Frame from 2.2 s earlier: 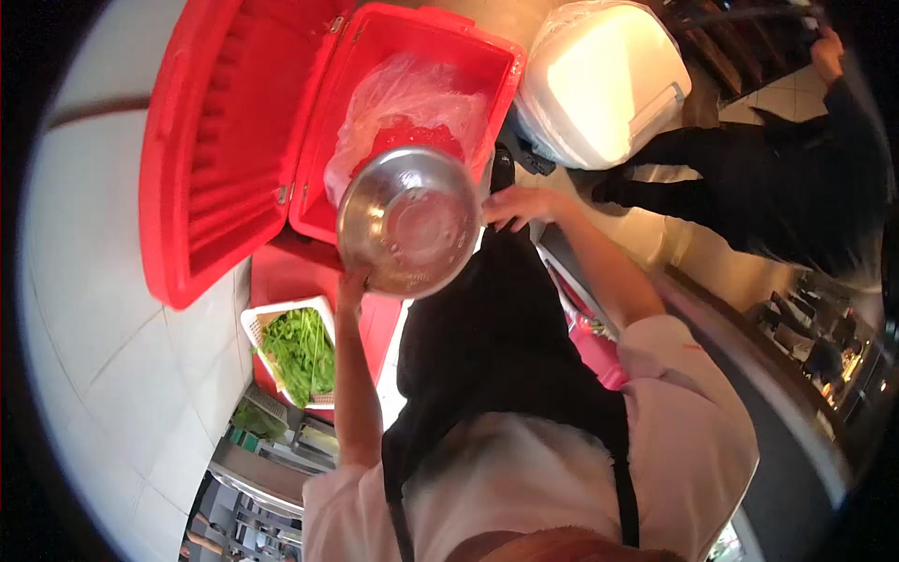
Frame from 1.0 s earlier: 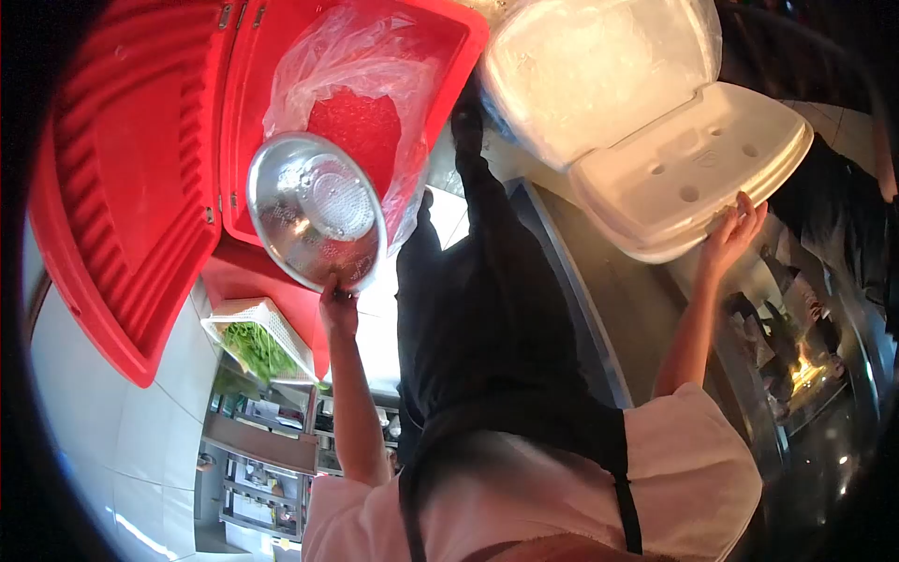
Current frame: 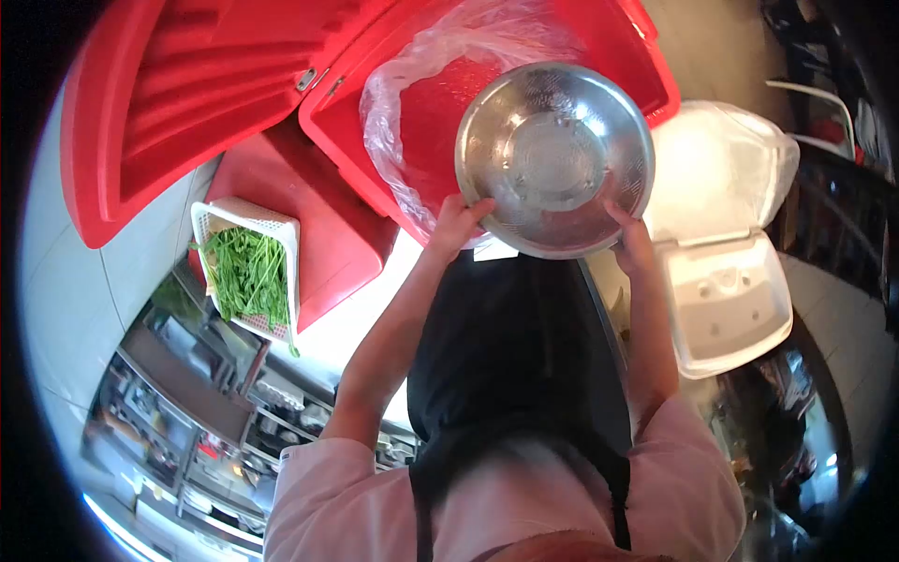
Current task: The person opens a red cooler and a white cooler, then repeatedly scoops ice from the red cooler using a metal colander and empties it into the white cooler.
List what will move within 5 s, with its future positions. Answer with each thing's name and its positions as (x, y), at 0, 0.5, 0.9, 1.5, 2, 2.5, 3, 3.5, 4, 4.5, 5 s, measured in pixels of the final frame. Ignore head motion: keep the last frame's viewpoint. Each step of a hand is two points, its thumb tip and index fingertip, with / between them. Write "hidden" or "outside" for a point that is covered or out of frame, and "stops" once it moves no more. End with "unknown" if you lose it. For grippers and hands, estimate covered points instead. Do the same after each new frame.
metal colander: (555, 160) (507, 69) (477, 95) (458, 121) (448, 119) (457, 123) (475, 128) (491, 129) (558, 130) (551, 117) (696, 165)
clear plastic liner bag: (449, 105) (481, 143) (454, 131) (450, 138) (458, 144) (461, 143) (489, 112) stops
left hand: (487, 200)/(489, 200) (393, 85)/(381, 81) (378, 92)/(389, 89) (356, 69)/(365, 64) (355, 82)/(359, 76) (363, 76)/(369, 77) (406, 89)/(395, 85) (443, 70)/(420, 60) (530, 42)/(503, 34) (506, 35)/(498, 42) (739, 130)/(736, 121)
right hand: (612, 212)/(610, 197) (535, 98)/(547, 65) (501, 102)/(507, 71) (494, 122)/(491, 114) (498, 123)/(492, 116) (516, 142)/(511, 137) (536, 164)/(528, 150) (534, 179)/(525, 167) (585, 189)/(572, 190) (590, 174)/(583, 174) (669, 205)/(666, 206)

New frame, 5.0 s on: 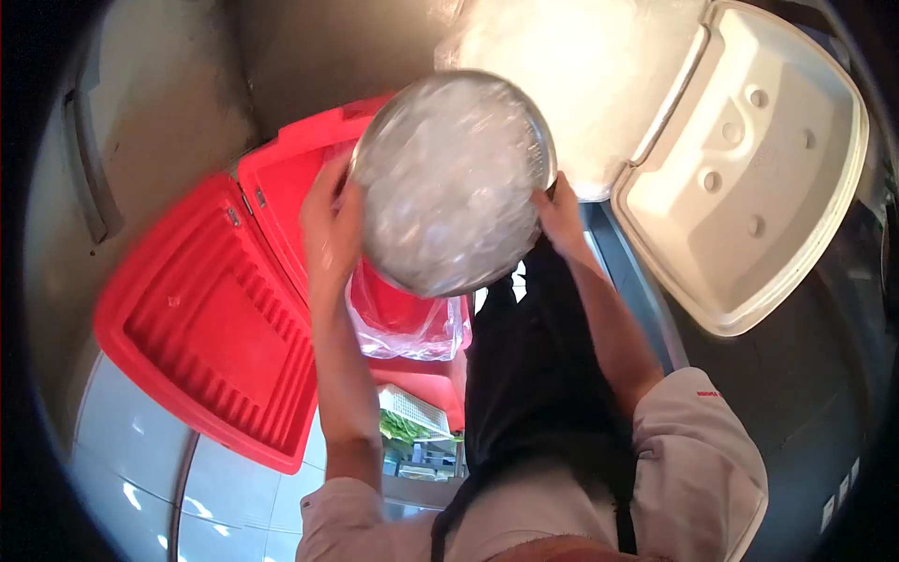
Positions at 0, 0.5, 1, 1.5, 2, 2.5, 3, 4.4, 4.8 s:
metal colander: (452, 183) (555, 110) (480, 157) (383, 247) (341, 220) (355, 205) (378, 202) (407, 276) (395, 294)
clear plastic liner bag: (405, 288) (405, 288) (405, 288) (402, 278) (423, 267) stops
left hand: (357, 179)/(360, 152) (526, 6)/(520, 36) (390, 213)/(381, 202) (341, 266)/(341, 257) (350, 251)/(349, 240) (316, 211)/(307, 212) (344, 210)/(335, 195) (371, 269)/(374, 262) (360, 281)/(359, 279)
right hand: (535, 190)/(542, 184) (591, 152)/(576, 154) (592, 159)/(585, 136) (381, 231)/(374, 210) (340, 211)/(318, 196) (340, 192)/(319, 182) (367, 180)/(349, 170) (397, 244)/(401, 235) (390, 263)/(394, 254)

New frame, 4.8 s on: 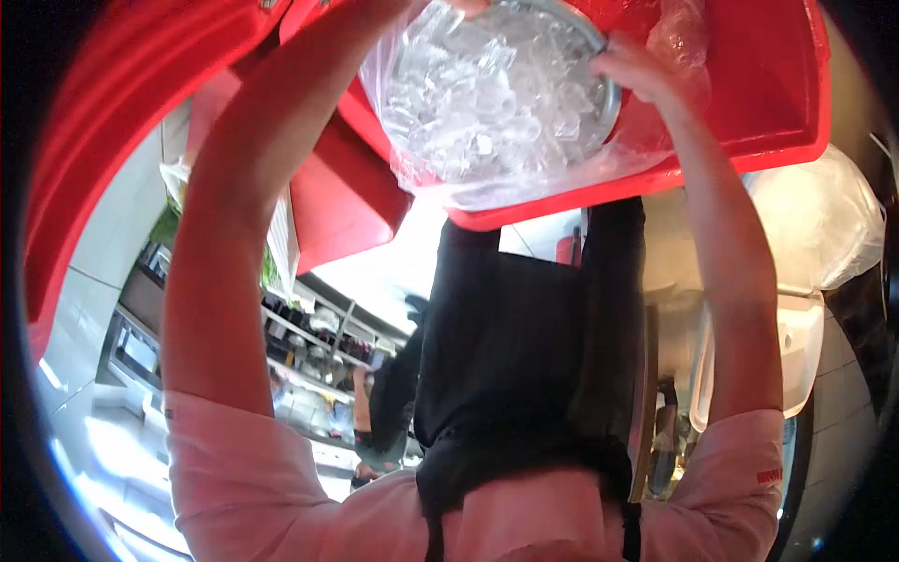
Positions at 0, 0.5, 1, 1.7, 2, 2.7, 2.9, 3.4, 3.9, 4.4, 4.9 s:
metal colander: (501, 87) (496, 120) (495, 123) (498, 117) (495, 117) (500, 118) (503, 119) (493, 107) (489, 106) (494, 108) (511, 104)
clear plastic liner bag: (534, 105) (534, 105) (534, 105) (534, 105) (533, 81) (541, 86) (543, 80) (532, 75) (529, 64) (535, 64) (555, 50)
left hand: (472, 10)/(463, 4) (470, 34)/(467, 25) (477, 31)/(480, 22) (341, 123)/(344, 129) (398, 197)/(408, 193) (431, 210)/(442, 207) (438, 206)/(438, 201) (369, 165)/(364, 149) (375, 96)/(378, 88) (391, 74)/(384, 85) (391, 35)/(373, 53)
right hand: (590, 70)/(590, 63) (592, 101)/(606, 95) (590, 97)/(609, 86) (588, 97)/(604, 84) (585, 99)/(597, 80) (589, 99)/(598, 82) (588, 103)/(591, 87) (586, 110)/(583, 73) (585, 104)/(585, 68) (585, 110)/(603, 119) (621, 130)/(629, 141)

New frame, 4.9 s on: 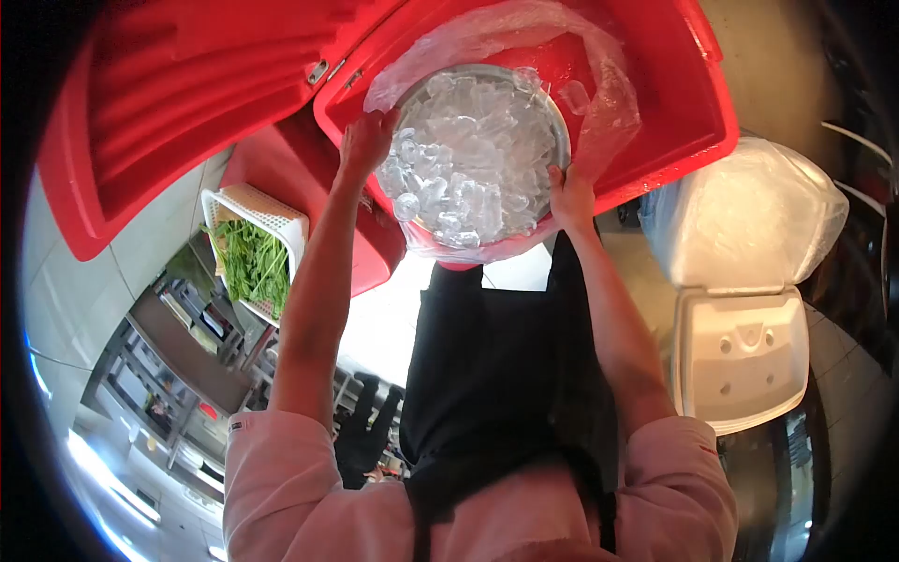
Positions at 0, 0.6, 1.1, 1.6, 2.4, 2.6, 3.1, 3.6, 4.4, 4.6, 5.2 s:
metal colander: (473, 157) (492, 156) (654, 217) (737, 222) (738, 270) (747, 272) (695, 168) (552, 91) (464, 128) (477, 136) (511, 148)
clear plastic liner bag: (506, 119) (499, 132) (499, 132) (499, 132) (499, 132) (499, 132) (499, 132) (499, 132) (486, 153) (488, 154) (493, 141)
loose ice chunk: (360, 195) (360, 195) (360, 195) (360, 195) (360, 195) (360, 195) (351, 190) (473, 113) hidden hidden hidden
left hand: (396, 111)/(383, 124) (398, 77)/(393, 89) (679, 113)/(674, 114) (799, 177)/(799, 176) (718, 263)/(711, 245) (653, 238)/(646, 225) (365, 196)/(357, 177) (423, 119)/(410, 96) (373, 111)/(369, 98) (372, 115)/(365, 100) (394, 126)/(375, 105)
right hand: (553, 168)/(563, 177) (578, 186)/(583, 192) (667, 272)/(646, 267) (695, 265)/(688, 268) (724, 328)/(704, 319) (729, 326)/(713, 309) (719, 254)/(709, 246) (565, 92)/(598, 81) (505, 124)/(508, 114) (531, 143)/(532, 142) (572, 177)/(568, 172)

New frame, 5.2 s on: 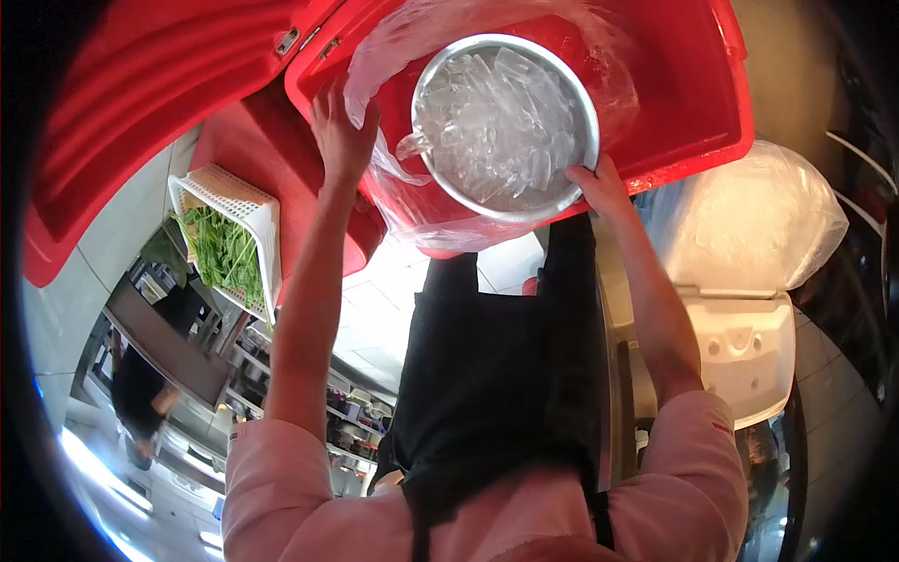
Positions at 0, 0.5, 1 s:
metal colander: (506, 129) (528, 179) (535, 174)
clear plastic liner bag: (485, 119) (491, 83) (491, 83)
left hand: (372, 101)/(350, 77) (459, 105)/(446, 98) (473, 92)/(462, 86)
right hand: (572, 167)/(567, 160) (578, 236)/(588, 224) (738, 260)/(695, 226)

